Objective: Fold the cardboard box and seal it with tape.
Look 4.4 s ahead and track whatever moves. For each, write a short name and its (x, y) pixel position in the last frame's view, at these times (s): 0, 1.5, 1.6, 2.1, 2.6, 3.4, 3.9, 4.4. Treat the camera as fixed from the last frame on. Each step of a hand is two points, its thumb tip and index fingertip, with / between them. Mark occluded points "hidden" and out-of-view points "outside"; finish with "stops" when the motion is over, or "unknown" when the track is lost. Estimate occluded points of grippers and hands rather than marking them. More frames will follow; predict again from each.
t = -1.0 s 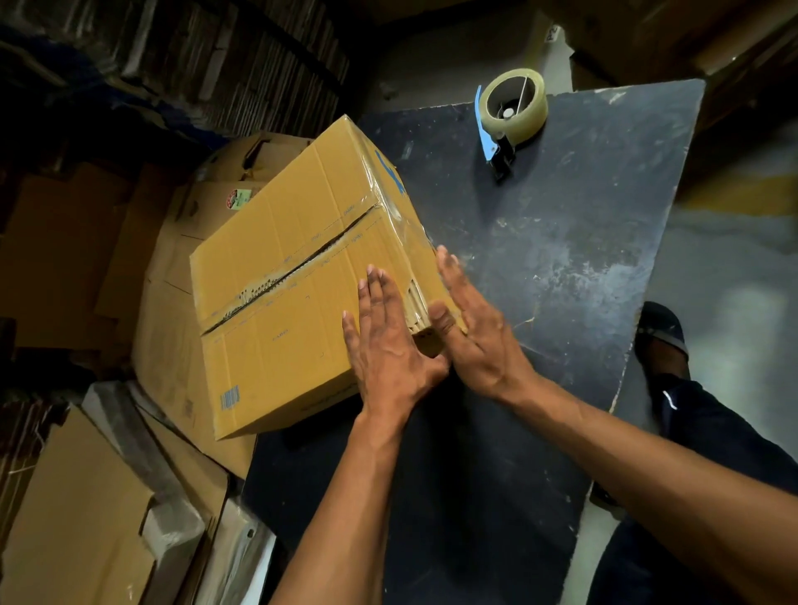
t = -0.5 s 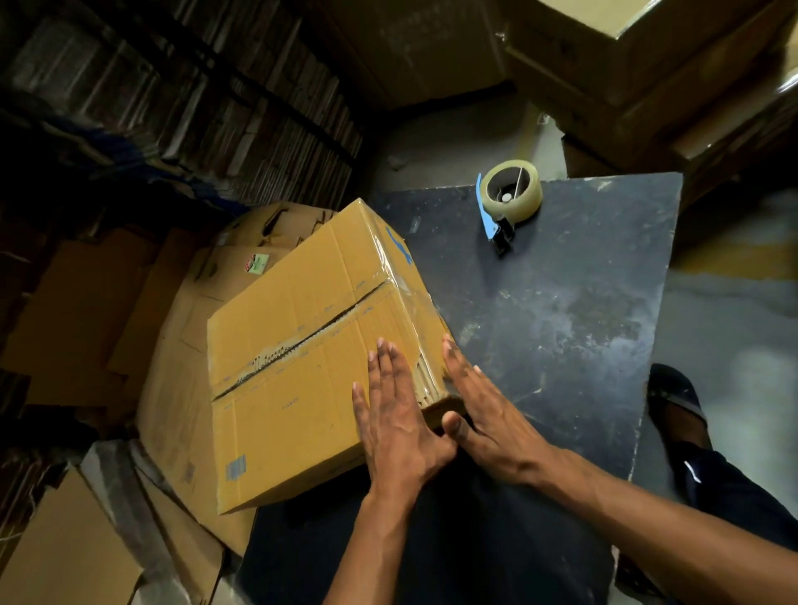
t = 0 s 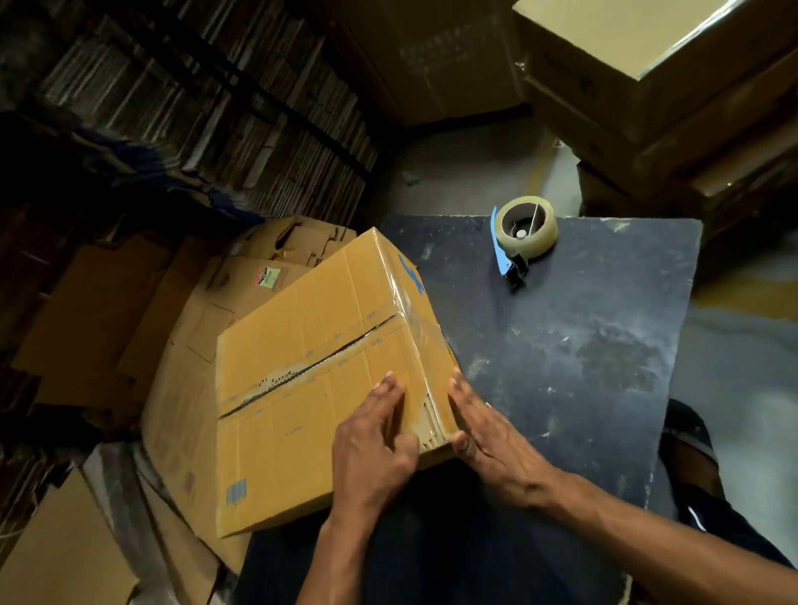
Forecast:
taped yellow-brown cardboard box: (337, 380) (338, 345) (339, 341) (335, 343) (343, 376) (378, 479) outside outside
left hand: (405, 433)/(396, 374) (393, 327)/(371, 312) (389, 325)/(370, 310) (389, 332)/(372, 311) (436, 365)/(394, 322) outside/(326, 601) (279, 93)/(274, 110) outside
right hand: (456, 435)/(453, 372) (396, 313)/(404, 292) (400, 309)/(411, 292) (371, 246)/(379, 239) (382, 295)/(411, 259) (402, 338)/(420, 322) outside unknown

